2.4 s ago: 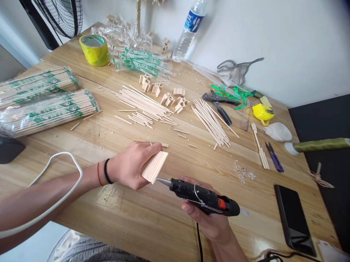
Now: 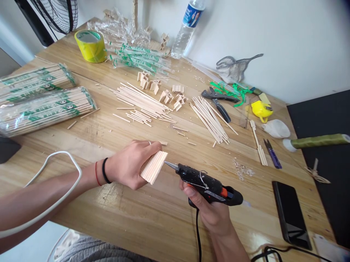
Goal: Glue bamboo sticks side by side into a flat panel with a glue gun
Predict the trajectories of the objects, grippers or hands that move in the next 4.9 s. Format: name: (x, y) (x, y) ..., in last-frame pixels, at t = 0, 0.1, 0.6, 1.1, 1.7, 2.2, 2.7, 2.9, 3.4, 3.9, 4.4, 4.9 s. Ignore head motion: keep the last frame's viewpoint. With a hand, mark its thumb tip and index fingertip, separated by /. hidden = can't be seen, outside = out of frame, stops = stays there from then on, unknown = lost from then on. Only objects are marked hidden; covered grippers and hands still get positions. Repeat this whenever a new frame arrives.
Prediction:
black hot glue gun: (206, 184) (206, 184) (205, 185) (207, 184) (208, 182) (207, 181) (207, 171) (208, 170) (208, 168) (216, 191) (221, 188) (217, 188)
flat panel of glued bamboo sticks: (153, 167) (153, 167) (153, 167) (153, 168) (153, 168) (153, 168) (147, 149) (128, 118) (122, 121) (166, 161) (172, 163) (163, 162)
short bamboo stick: hidden hidden hidden hidden hidden hidden hidden hidden hidden (183, 166) (192, 169) (184, 174)
left hand: (151, 173)/(155, 162) (151, 174)/(155, 162) (151, 174)/(155, 162) (151, 175)/(155, 163) (151, 176)/(155, 163) (151, 175)/(155, 163) (143, 155)/(146, 145) (124, 126)/(128, 119) (118, 127)/(125, 122) (191, 162)/(181, 155) (192, 168)/(186, 162) (159, 168)/(171, 157)

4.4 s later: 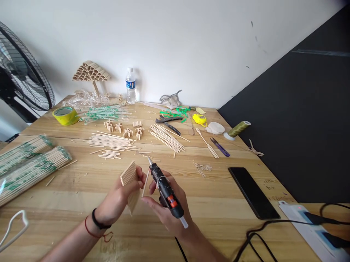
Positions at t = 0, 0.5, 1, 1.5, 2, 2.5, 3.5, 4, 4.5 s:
black hot glue gun: (166, 191) (165, 192) (163, 197) (163, 197) (163, 194) (162, 194) (161, 188) (167, 173) (163, 177)
flat panel of glued bamboo sticks: (130, 183) (132, 187) (134, 188) (135, 190) (136, 190) (136, 191) (135, 186) (137, 191) (139, 195)
short bamboo stick: (145, 183) (142, 190) (141, 191) (142, 190) (142, 190) (142, 190) (142, 185) (148, 189) (149, 195)
left hand: (144, 182)/(142, 179) (131, 193)/(136, 180) (132, 194)/(137, 182) (136, 194)/(138, 184) (135, 195)/(138, 183) (135, 194)/(139, 182) (139, 192)/(140, 174) (142, 200)/(144, 180) (145, 204)/(148, 187)
right hand: (144, 197)/(154, 187) (141, 202)/(151, 189) (141, 205)/(150, 193) (141, 204)/(149, 192) (142, 203)/(149, 189) (141, 203)/(148, 189) (144, 196)/(149, 184) (155, 176)/(154, 174) (153, 181)/(153, 183)

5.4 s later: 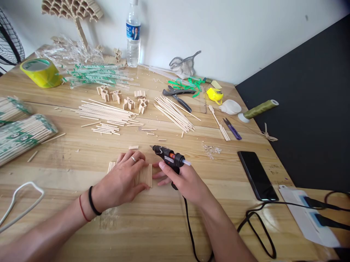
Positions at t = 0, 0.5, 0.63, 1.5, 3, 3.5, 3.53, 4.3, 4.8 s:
black hot glue gun: (170, 158) (179, 149) (181, 147) (170, 161) (166, 168) (165, 173) (165, 173) (165, 179) (164, 170)
flat panel of glued bamboo sticks: (139, 175) (138, 176) (137, 171) (117, 184) (112, 186) (113, 186) (113, 187) (114, 186) (113, 190)
left hand: (146, 182)/(148, 170) (144, 184)/(147, 166) (143, 182)/(144, 162) (129, 169)/(132, 174) (126, 171)/(127, 177) (126, 171)/(128, 177) (126, 171)/(128, 177) (125, 172)/(128, 177) (126, 173)/(131, 180)
right hand: (158, 162)/(155, 160) (177, 148)/(168, 155) (184, 146)/(169, 154) (170, 165)/(163, 172) (162, 173)/(165, 182) (162, 177)/(168, 186) (162, 178)/(168, 186) (161, 187)/(167, 190) (159, 176)/(166, 182)

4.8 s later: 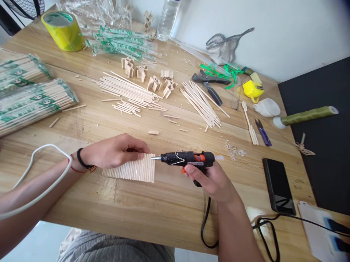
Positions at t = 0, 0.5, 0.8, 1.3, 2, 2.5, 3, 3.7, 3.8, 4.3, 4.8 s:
black hot glue gun: (187, 160) (185, 164) (199, 150) (211, 147) (212, 170) (200, 177) stops
flat panel of glued bamboo sticks: (131, 170) (131, 168) (131, 168) (143, 161) (142, 153) (144, 156) (144, 157) (145, 159) stops
left hand: (146, 156)/(149, 163) (146, 155)/(148, 162) (146, 153)/(147, 161) (151, 184)/(150, 154) (146, 170)/(155, 137) (148, 175)/(159, 145) (147, 176)/(157, 146) (147, 176)/(159, 149) (147, 177)/(159, 149) (147, 178)/(156, 154) (148, 179)/(156, 155)
right hand: (182, 166)/(185, 173) (182, 169)/(184, 176) (195, 154)/(187, 161) (205, 154)/(194, 156) (196, 177)/(191, 177) (182, 187)/(188, 189) (182, 185)/(189, 189) (182, 182)/(192, 188) (183, 183)/(191, 188) (185, 182)/(189, 187) (183, 183)/(194, 188)

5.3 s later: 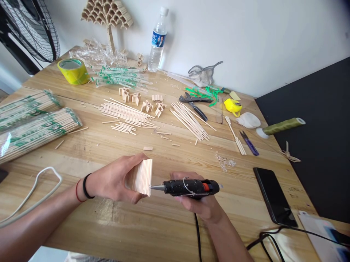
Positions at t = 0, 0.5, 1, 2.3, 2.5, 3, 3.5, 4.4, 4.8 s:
black hot glue gun: (190, 188) (190, 184) (191, 182) (192, 178) (192, 177) (193, 176) (192, 177) (191, 181) (203, 162)
flat panel of glued bamboo sticks: (140, 177) (140, 178) stops
left hand: (143, 194)/(151, 170) (142, 195)/(150, 171) (141, 196)/(150, 174) (141, 200)/(152, 176) (142, 199)/(153, 175) (141, 201)/(153, 176) (143, 200)/(153, 175) (143, 198)/(151, 174) (135, 198)/(149, 177)
right hand: (174, 196)/(187, 202) (174, 194)/(178, 199) (175, 191)/(176, 191) (175, 183)/(173, 185) (176, 181)/(172, 183) (175, 180)/(170, 179) (175, 180)/(173, 185) (174, 187)/(172, 190) (191, 167)/(190, 174)

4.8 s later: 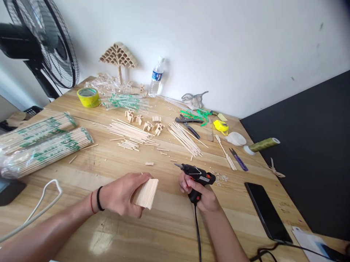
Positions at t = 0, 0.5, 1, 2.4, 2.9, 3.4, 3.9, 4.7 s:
black hot glue gun: (197, 175) (153, 155) (126, 144) (193, 171) (189, 179) (187, 179) stops
flat panel of glued bamboo sticks: (145, 193) (149, 212) (150, 218) (154, 180) (151, 184) stops
short bamboo stick: hidden hidden hidden (177, 175) (172, 183) (168, 185) stops
left hand: (140, 209)/(152, 189) (139, 234)/(151, 209) (138, 242)/(153, 214) (152, 188)/(160, 167) (154, 194)/(159, 169) (151, 193)/(158, 171) (151, 194)/(159, 172) (153, 195)/(159, 172)
right hand: (187, 180)/(187, 187) (145, 160)/(149, 161) (122, 149)/(124, 141) (180, 176)/(180, 174) (176, 182)/(171, 174) (170, 183)/(169, 175) (169, 184)/(169, 176) (170, 185)/(168, 181)

